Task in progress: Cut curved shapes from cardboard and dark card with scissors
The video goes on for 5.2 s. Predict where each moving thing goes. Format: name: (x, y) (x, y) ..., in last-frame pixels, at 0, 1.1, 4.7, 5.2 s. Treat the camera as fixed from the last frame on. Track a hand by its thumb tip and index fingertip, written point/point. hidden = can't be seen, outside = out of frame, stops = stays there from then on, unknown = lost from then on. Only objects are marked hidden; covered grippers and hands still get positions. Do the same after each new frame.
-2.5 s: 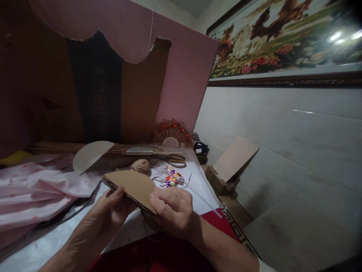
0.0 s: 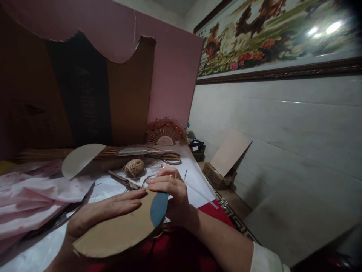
brown cardboard semicircle: (123, 226) (131, 187) (134, 187) (132, 184)
brown cardboard semicircle: (124, 230) (129, 191) (134, 190) (133, 187)
right hand: (153, 194)/(147, 191) (146, 202)/(141, 203) (152, 186)/(146, 178) (148, 185)/(147, 173)

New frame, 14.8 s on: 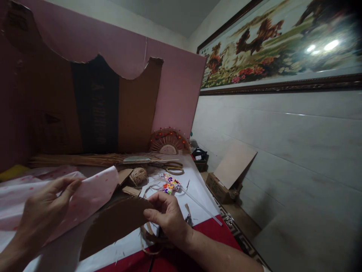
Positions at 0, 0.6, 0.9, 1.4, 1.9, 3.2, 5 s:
brown cardboard semicircle: (115, 222) (115, 222) (115, 222) (115, 222) (115, 221) (116, 221) (148, 176)
pink patterned fabric: (71, 201) (71, 201) (71, 201) (72, 201) (58, 198) (45, 200) (33, 202)
left hand: (78, 180)/(81, 182) (78, 180)/(81, 179) (79, 180)/(82, 180) (77, 180)/(80, 183) (82, 191)/(84, 193) (94, 187)/(98, 191) (88, 187)/(93, 186)
right hand: (140, 215)/(146, 207) (142, 214)/(146, 207) (142, 215)/(147, 208) (141, 215)/(146, 208) (139, 216)/(147, 208) (142, 213)/(146, 207) (164, 184)/(166, 183)

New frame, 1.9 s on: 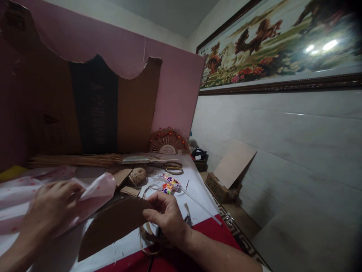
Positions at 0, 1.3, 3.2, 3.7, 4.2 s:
brown cardboard semicircle: (114, 221) (115, 221) (147, 176) (154, 173) (153, 174)
pink patterned fabric: (57, 198) (43, 201) (30, 203) (36, 208) (33, 208)
left hand: (81, 191)/(83, 194) (93, 188)/(97, 191) (87, 188)/(92, 186) (107, 194)/(100, 190) (81, 183)/(79, 183)
right hand: (138, 216)/(146, 208) (141, 213)/(145, 207) (163, 184)/(165, 183) (167, 180)/(169, 180) (165, 181)/(166, 181)

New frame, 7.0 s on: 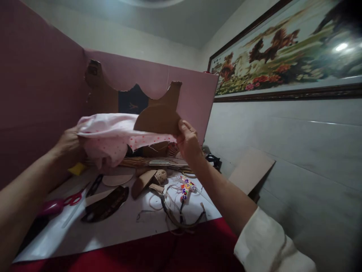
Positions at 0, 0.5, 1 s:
brown cardboard semicircle: (158, 121) (140, 182) (145, 179)
pink patterned fabric: (113, 136) (115, 176) (117, 188)
right hand: (176, 123)/(175, 125) (161, 177)/(156, 179) (163, 176)/(159, 182)

